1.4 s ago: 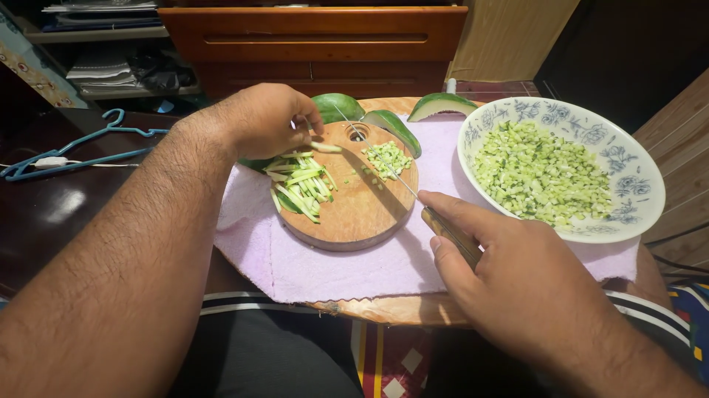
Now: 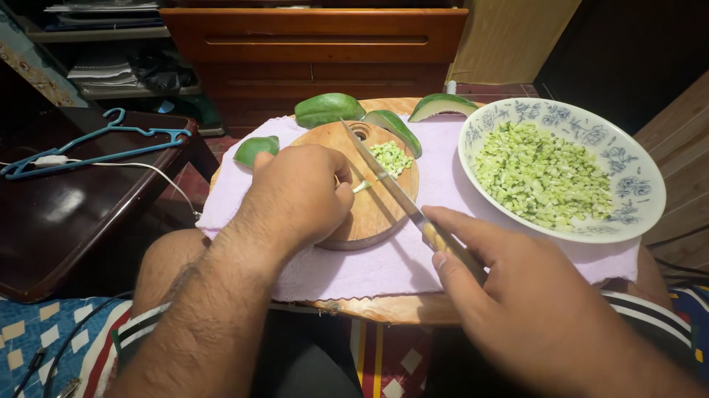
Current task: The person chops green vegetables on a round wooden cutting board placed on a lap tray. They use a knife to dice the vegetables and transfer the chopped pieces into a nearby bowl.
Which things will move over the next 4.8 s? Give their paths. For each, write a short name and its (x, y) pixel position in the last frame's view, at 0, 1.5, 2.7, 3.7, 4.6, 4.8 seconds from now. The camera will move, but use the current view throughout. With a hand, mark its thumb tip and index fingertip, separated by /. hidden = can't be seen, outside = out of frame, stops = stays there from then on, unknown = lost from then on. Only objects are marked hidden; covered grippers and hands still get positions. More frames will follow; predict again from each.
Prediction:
wooden-handled kitchen knife: (405, 203) (388, 206) (381, 207) (380, 182) (376, 201) (375, 200)
left hand: (342, 190)/(344, 182) (363, 185)/(358, 187) (356, 189)/(352, 189) stops
right hand: (443, 264)/(435, 225) (421, 266)/(406, 221) (407, 265)/(394, 212) (406, 230)/(395, 187) (401, 251)/(389, 208) (399, 250)/(389, 209)

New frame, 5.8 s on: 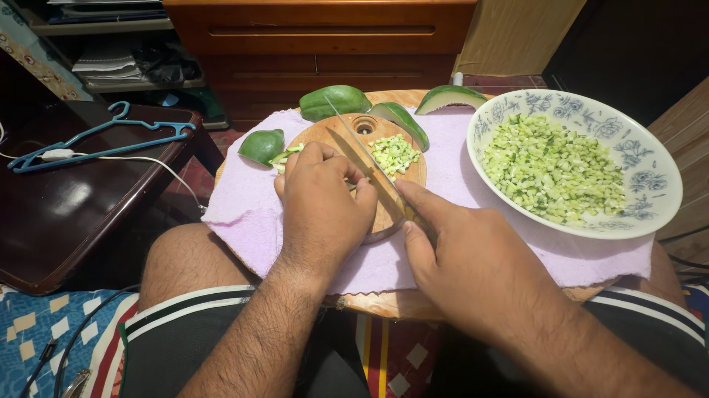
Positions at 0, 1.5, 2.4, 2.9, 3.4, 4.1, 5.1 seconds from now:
wooden-handled kitchen knife: (383, 179) (386, 187) (382, 188) (384, 198) (381, 184) (394, 175) (381, 196)
left hand: (363, 185)/(356, 188) (366, 190)/(370, 155) (363, 187)/(356, 184) (361, 186)/(355, 181) (365, 186)/(360, 183) (365, 187)/(353, 182) (359, 186)/(352, 186)
right hand: (409, 231)/(404, 188) (412, 237)/(403, 196) (402, 233)/(392, 190) (409, 249)/(396, 204) (409, 229)/(399, 190) (412, 222)/(408, 180) (400, 241)/(395, 203)

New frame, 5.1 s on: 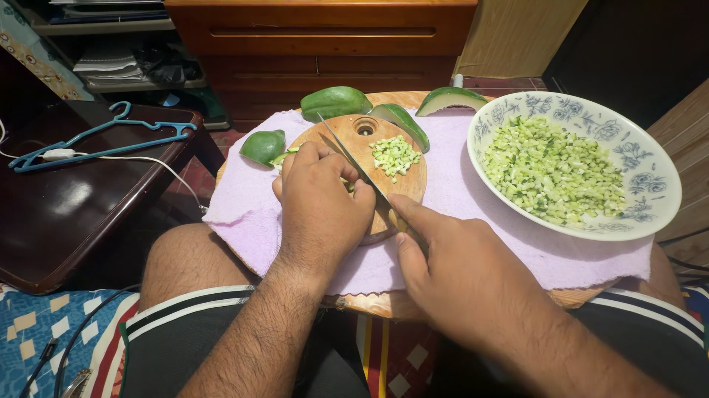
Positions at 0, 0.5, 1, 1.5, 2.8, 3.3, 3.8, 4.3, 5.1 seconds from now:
wooden-handled kitchen knife: (381, 196) (384, 181) (381, 186) (379, 197) (389, 177) (393, 182) (399, 194) (383, 185) (384, 197)
right hand: (400, 241)/(395, 203) (407, 220)/(401, 183) (406, 235)/(399, 194) (404, 249)/(396, 210) (408, 215)/(403, 178) (416, 232)/(412, 190) (422, 237)/(415, 201) (413, 230)/(406, 197) (408, 249)/(395, 201)

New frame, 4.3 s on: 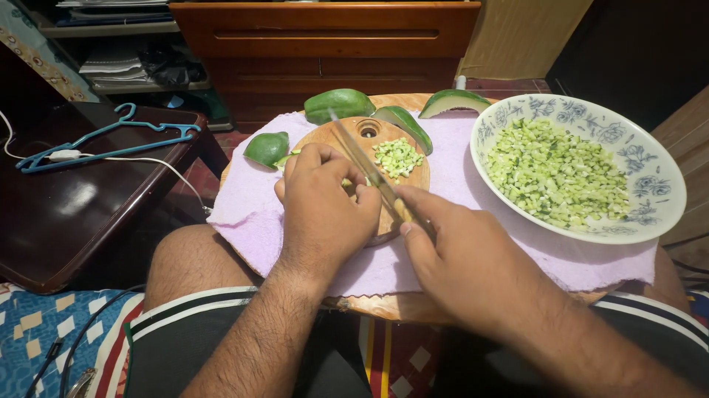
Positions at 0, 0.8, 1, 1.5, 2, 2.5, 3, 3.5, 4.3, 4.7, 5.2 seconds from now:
wooden-handled kitchen knife: (383, 188) (385, 200) (385, 205) (379, 202) (390, 204) (414, 184) (410, 190) (405, 194) (388, 207) (390, 200) (389, 188)
left hand: (362, 191)/(357, 191) (358, 188)/(354, 190) (358, 189)/(353, 190) (357, 190)/(353, 191) (358, 190)/(350, 186) (371, 188)/(367, 178) (369, 186)/(366, 178) (365, 187)/(355, 177) stops
right hand: (414, 233)/(407, 200) (409, 251)/(396, 203) (412, 259)/(404, 216) (399, 252)/(391, 213) (411, 246)/(400, 203) (427, 226)/(423, 184) (433, 239)/(431, 199) (435, 248)/(432, 211) (417, 267)/(403, 216) (412, 244)/(403, 205) (416, 244)/(409, 203)

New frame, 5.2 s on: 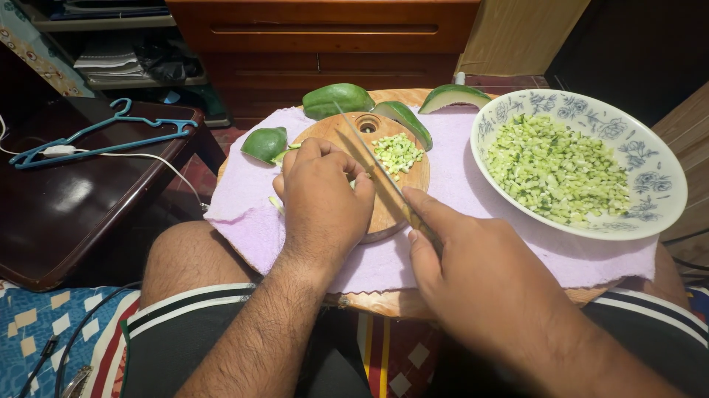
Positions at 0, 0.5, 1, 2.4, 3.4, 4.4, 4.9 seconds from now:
wooden-handled kitchen knife: (390, 185) (388, 201) (385, 203) (381, 197) (406, 190) stops
left hand: (362, 178)/(355, 179) (361, 180)/(356, 180) (361, 182)/(356, 183) (358, 180)/(353, 181) (358, 153)/(354, 139) (352, 187)/(349, 185) (363, 185)/(358, 183)
right hand: (416, 241)/(410, 200) (413, 258)/(403, 212) (408, 256)/(400, 217) (404, 255)/(399, 211) (436, 242)/(422, 197) (440, 244)/(436, 198) (432, 242)/(427, 198)

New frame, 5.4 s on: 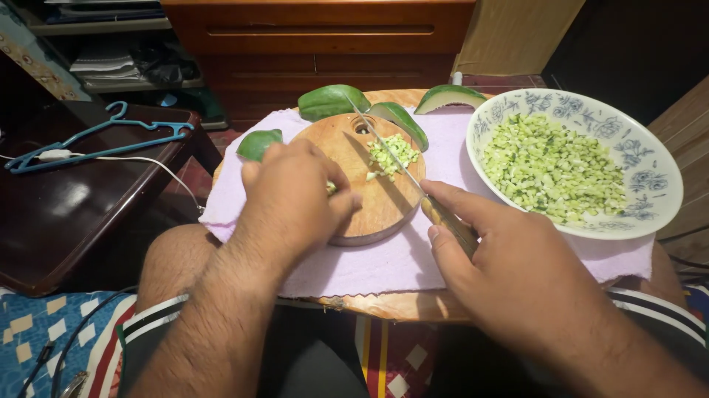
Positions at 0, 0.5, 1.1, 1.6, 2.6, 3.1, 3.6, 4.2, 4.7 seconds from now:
wooden-handled kitchen knife: (413, 182) (419, 178) (408, 189) (398, 208) (403, 177) (404, 176) (408, 173) (399, 194) (390, 213)
left hand: (351, 194)/(340, 183) (357, 154)/(352, 156) (365, 184)/(362, 185) (367, 183)/(359, 176) (355, 161)/(355, 158) (265, 210)/(266, 202) (261, 218)/(258, 210) (361, 190)/(356, 188) (361, 190)/(354, 189)
right hand: (440, 240)/(434, 195) (444, 237)/(439, 193) (435, 247)/(429, 203) (423, 266)/(417, 218) (430, 233)/(422, 188) (434, 231)/(429, 188) (441, 232)/(436, 192) (421, 245)/(420, 210) (422, 267)/(409, 218)

